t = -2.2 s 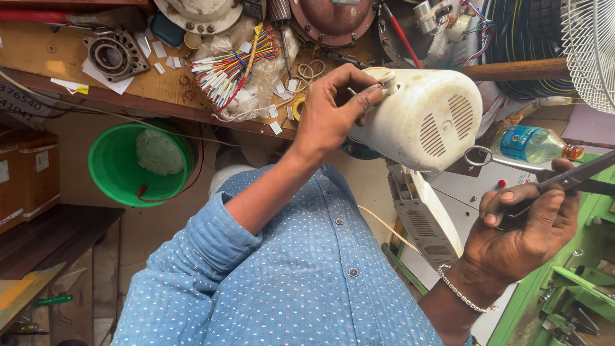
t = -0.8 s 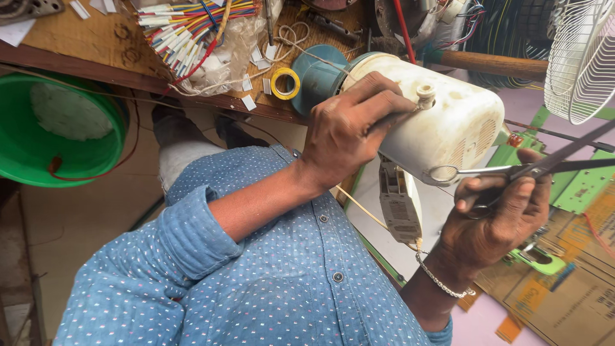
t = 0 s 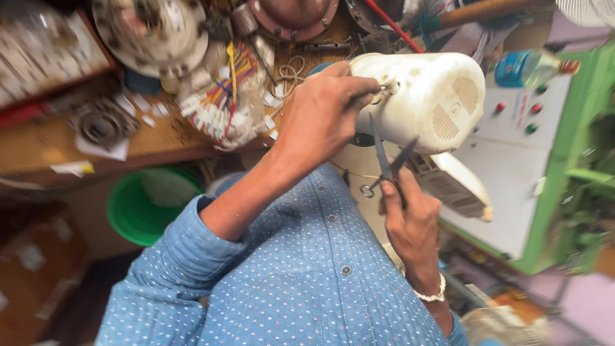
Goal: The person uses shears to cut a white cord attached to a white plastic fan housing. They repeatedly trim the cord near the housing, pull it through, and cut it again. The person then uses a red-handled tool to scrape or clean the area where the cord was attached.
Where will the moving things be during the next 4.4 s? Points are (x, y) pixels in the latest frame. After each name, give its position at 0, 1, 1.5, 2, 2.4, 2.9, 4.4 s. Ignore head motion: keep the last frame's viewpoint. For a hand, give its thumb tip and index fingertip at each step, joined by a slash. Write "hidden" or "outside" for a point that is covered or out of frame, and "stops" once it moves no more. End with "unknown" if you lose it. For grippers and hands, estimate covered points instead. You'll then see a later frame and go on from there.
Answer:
large metal shears: (388, 173) (389, 160) (383, 172) (380, 162) (382, 163) (392, 151) (404, 154)
thin white cord: (377, 96) (390, 105) (384, 109) (394, 110) (384, 107) (382, 96) (385, 95)
left hand: (367, 98)/(375, 87) (378, 111)/(381, 107) (373, 114)/(381, 103) (378, 118)/(384, 110) (365, 116)/(378, 107) (365, 112)/(373, 98) (361, 109)/(378, 92)
right hand: (388, 184)/(391, 162) (384, 167)/(394, 144) (381, 181)/(382, 161) (375, 170)/(377, 154) (381, 173)/(388, 151) (388, 164)/(395, 141) (404, 174)/(414, 144)

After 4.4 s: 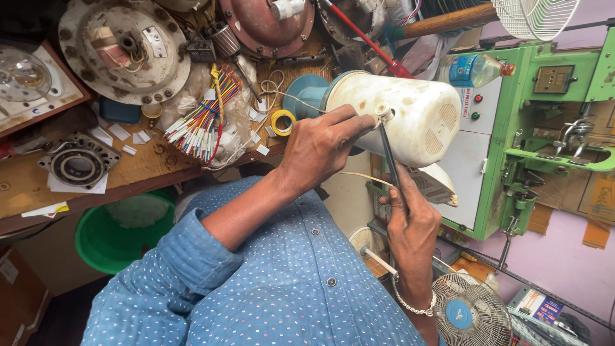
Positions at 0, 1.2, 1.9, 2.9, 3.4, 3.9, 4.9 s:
large metal shears: (393, 171) (399, 159) (458, 192) (562, 154) (532, 138) (545, 136) (558, 134)
thin white cord: (378, 122) (360, 125) (331, 113) (361, 129) (354, 137) (343, 139) (357, 137)
left hand: (355, 136)/(372, 120) (347, 129)/(359, 121) (295, 94)/(298, 79) (348, 126)/(347, 118) (353, 146)/(346, 134) (333, 146)/(326, 133) (355, 142)/(347, 135)
right hand: (395, 189)/(401, 161) (426, 201)/(415, 155) (448, 199)/(445, 176) (546, 155)/(528, 145) (514, 148)/(499, 135) (534, 144)/(517, 129) (549, 138)/(531, 124)

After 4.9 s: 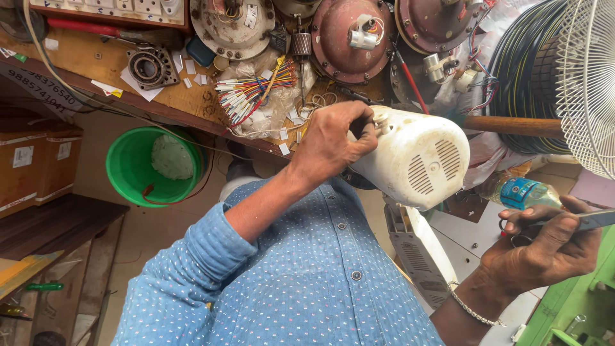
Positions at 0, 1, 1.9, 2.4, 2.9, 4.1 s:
large metal shears: (581, 222) (588, 226) (583, 227) (589, 241) (583, 243) (581, 255)
thin white cord: (377, 124) (364, 114) (379, 126) (351, 111) (381, 121) (403, 122)
left hand: (373, 127)/(369, 120) (362, 122)/(358, 116) (378, 131)/(366, 127) (336, 133)/(331, 116) (374, 126)/(374, 117) (406, 113)/(407, 105)
right hand: (568, 217)/(558, 207) (579, 221)/(562, 211) (576, 222)/(565, 209) (591, 226)/(577, 214) (574, 240)/(561, 229) (581, 253)/(563, 240)

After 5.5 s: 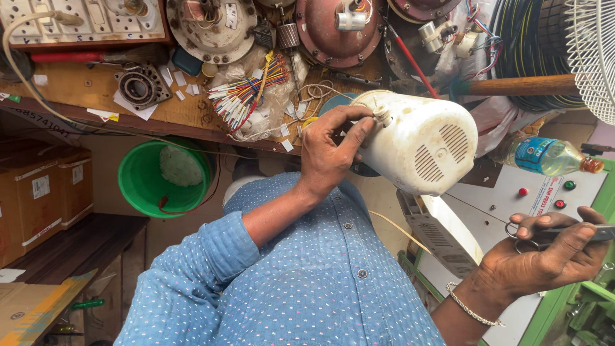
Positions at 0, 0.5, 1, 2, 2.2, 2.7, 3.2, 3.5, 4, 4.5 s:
large metal shears: (591, 234) (590, 227) (599, 215) (601, 214) (607, 209) (602, 208) outside outside (611, 200) (606, 196)
thin white cord: (367, 106) (361, 105) (349, 106) (359, 118) (334, 115) (351, 117) (351, 117) (323, 106) (357, 125) (363, 120)
left hand: (370, 123)/(370, 116) (371, 125)/(370, 120) (343, 132)/(346, 128) (358, 134)/(365, 136) (329, 161)/(333, 159) (348, 129)/(347, 117) (347, 127)/(348, 124) (314, 132)/(319, 134) (354, 130)/(357, 125) (353, 132)/(349, 128)
right hand: (587, 230)/(572, 216) (583, 224)/(571, 210) (591, 214)/(577, 201) (597, 209)/(583, 193) (602, 209)/(586, 198) (595, 205)/(576, 192) (607, 205)/(590, 191) (609, 209)/(596, 193) (602, 196)/(594, 180) (597, 195)/(587, 179)

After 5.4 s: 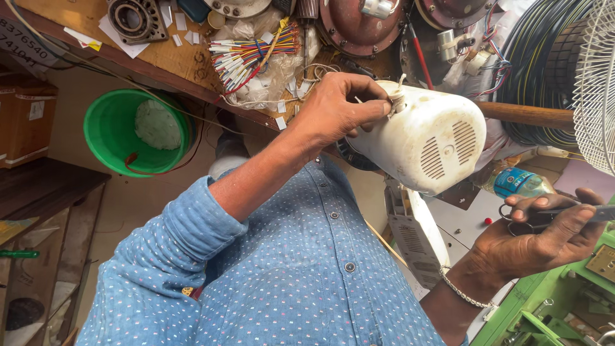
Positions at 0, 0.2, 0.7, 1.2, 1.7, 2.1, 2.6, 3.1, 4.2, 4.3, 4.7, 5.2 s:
large metal shears: (591, 214) (591, 222) (606, 233) (602, 229) (591, 230) (592, 232) (589, 236) (566, 213) (577, 215) (565, 210) (543, 184) (501, 179)
thin white cord: (392, 101) (391, 101) (378, 89) (397, 95) (378, 107) (403, 94) (377, 96) (403, 91) (403, 88) (397, 82) (391, 88) (410, 92)
left hand: (385, 108)/(386, 107) (387, 108)/(388, 109) (358, 105)/(355, 98) (391, 108)/(399, 95) (343, 111)/(352, 102) (399, 96)/(428, 81) (366, 77)/(372, 69) (410, 78)/(396, 99) (434, 78)/(415, 61) (427, 66)/(406, 59) (379, 98)/(367, 92) (400, 99)/(404, 90)
right hand: (586, 214)/(573, 199) (585, 221)/(570, 206) (598, 228)/(579, 212) (598, 228)/(579, 211) (585, 231)/(565, 214) (586, 232)/(570, 215) (586, 233)/(567, 220) (564, 212)/(544, 202) (571, 214)/(551, 196) (557, 209)/(547, 194) (529, 192)/(513, 178) (488, 190)/(476, 173)

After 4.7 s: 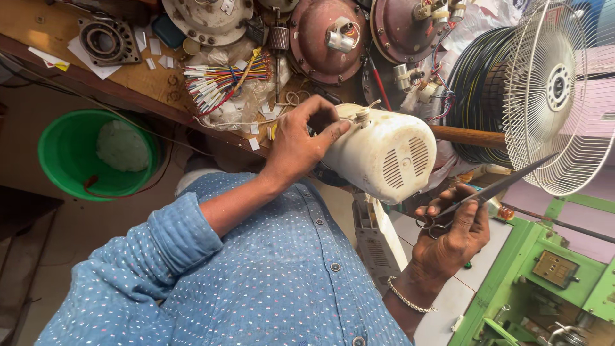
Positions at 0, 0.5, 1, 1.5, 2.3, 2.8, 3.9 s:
large metal shears: (482, 196) (449, 192) (445, 196) (444, 200) (450, 196) (456, 196) (450, 194)
thin white cord: (354, 118) (370, 122) (379, 116) (368, 120) (372, 122) (375, 123) (374, 117)
left hand: (345, 126)/(334, 122) (362, 127)/(365, 120) (370, 126)/(373, 123) (361, 127)/(360, 133) (379, 112)/(371, 122) (368, 133)/(396, 122) (380, 123)/(370, 116)
right hand: (473, 203)/(459, 192) (439, 202)/(429, 189) (432, 204)/(422, 192) (432, 208)/(421, 196) (440, 205)/(428, 192) (444, 205)/(433, 192) (444, 207)/(428, 193)

